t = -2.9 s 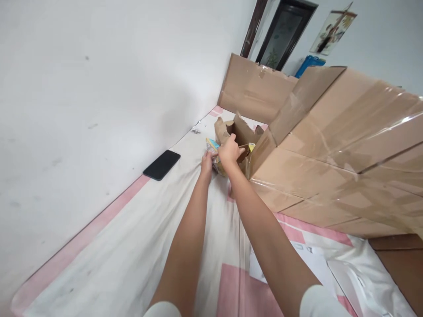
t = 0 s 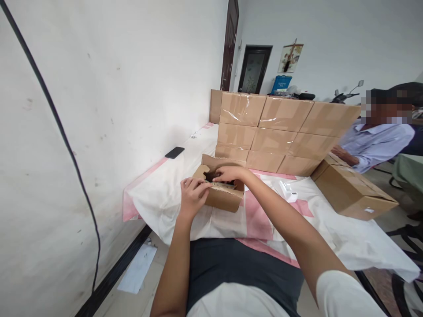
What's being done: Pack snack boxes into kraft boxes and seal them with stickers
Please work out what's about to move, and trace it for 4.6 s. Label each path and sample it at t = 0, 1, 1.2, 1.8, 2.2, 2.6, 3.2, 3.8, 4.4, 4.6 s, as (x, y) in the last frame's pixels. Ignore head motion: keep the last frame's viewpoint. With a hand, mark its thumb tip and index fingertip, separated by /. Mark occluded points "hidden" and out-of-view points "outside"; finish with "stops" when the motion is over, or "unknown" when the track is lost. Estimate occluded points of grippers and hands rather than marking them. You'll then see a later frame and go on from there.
left hand: (205, 186)/(211, 186) (213, 179)/(216, 173) (216, 175)/(222, 166) (228, 177)/(228, 179) (228, 178)/(229, 178) (228, 179)/(229, 177) (228, 179)/(228, 177) (227, 179)/(228, 177) (265, 199)/(268, 195) (292, 210)/(293, 190)

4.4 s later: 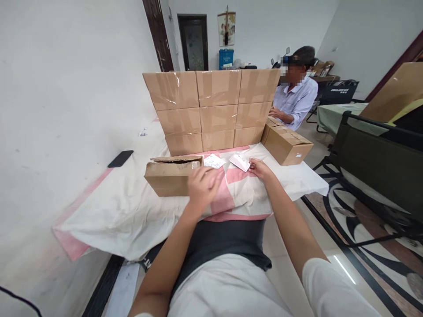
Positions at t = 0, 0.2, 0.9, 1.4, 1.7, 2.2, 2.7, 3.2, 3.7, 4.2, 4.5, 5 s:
clear plastic sticker packet: (240, 162) (244, 163) (244, 162) (243, 162) (243, 162) (242, 162) (242, 161) (245, 163) (246, 165) stops
left hand: (215, 175)/(217, 171) (246, 176)/(243, 158) (249, 170)/(238, 152) (250, 170)/(237, 154) (250, 169)/(236, 153) (250, 169)/(235, 153) (249, 168)/(235, 152) (248, 168)/(249, 161) stops
right hand: (247, 159)/(251, 163) (249, 159)/(252, 164) (249, 161)/(252, 166) (251, 163)/(254, 166) (251, 161)/(257, 167) (254, 164)/(259, 166) (255, 166)/(260, 167) (255, 165)/(259, 165) (255, 166)/(258, 167) (257, 163)/(262, 168) (256, 165)/(262, 170) (255, 170)/(258, 173)

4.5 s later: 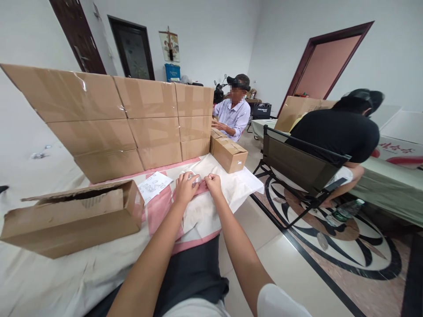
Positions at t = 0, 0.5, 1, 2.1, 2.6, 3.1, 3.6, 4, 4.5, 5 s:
kraft box with torn flap: (76, 217) (76, 217) (76, 217) (76, 217) (76, 217) (76, 217) (76, 217) (77, 221) (89, 216) (89, 218)
left hand: (197, 183)/(199, 176) (196, 182)/(197, 174) (197, 183)/(198, 174) (196, 182)/(192, 168) (196, 183)/(191, 168) (193, 179)/(194, 177) (62, 220)/(77, 222) (8, 208)/(4, 225) (61, 210)/(51, 213) (58, 226)/(61, 210)
right hand: (204, 177)/(210, 181) (204, 182)/(207, 185) (203, 183)/(201, 186) (202, 182)/(199, 186) (204, 182)/(204, 187) (196, 184)/(200, 191) (155, 209)/(170, 221) (76, 203)/(88, 182) (74, 208)/(95, 186) (75, 207)/(95, 186)

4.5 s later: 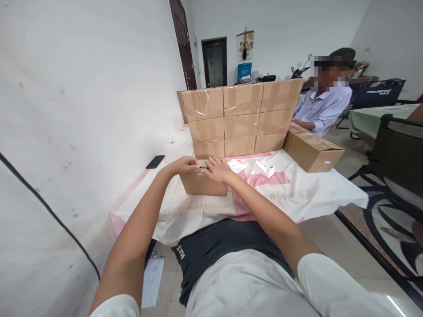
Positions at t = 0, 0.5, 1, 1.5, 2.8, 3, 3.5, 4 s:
left hand: (199, 169)/(194, 170) (199, 177)/(197, 169) (203, 167)/(198, 168) (196, 148)/(192, 151) (201, 173)/(200, 167) (203, 168)/(200, 167) (201, 167)/(200, 162) (200, 163)/(199, 164)

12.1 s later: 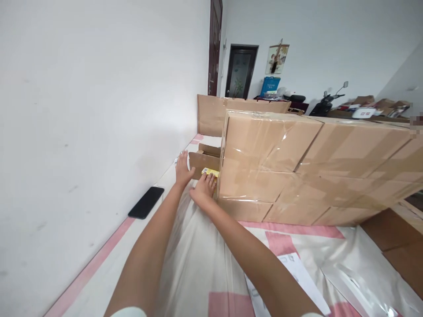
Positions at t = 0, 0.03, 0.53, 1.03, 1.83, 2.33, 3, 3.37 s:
white paper with drawn rectangles: (291, 284) (291, 284) (291, 284) outside outside stops
kraft box with notched flaps: (206, 162) (206, 163) (202, 169) (199, 176) (206, 198) (218, 238) (379, 300) (342, 279)
yellow snack box: (210, 173) (210, 175) (209, 180) (209, 192) (221, 231) (243, 304) outside outside
right hand: (193, 189)/(205, 174) (193, 189)/(206, 174) (193, 200)/(197, 189) (202, 280)/(203, 281) (286, 316)/(278, 292) outside/(305, 293) outside outside

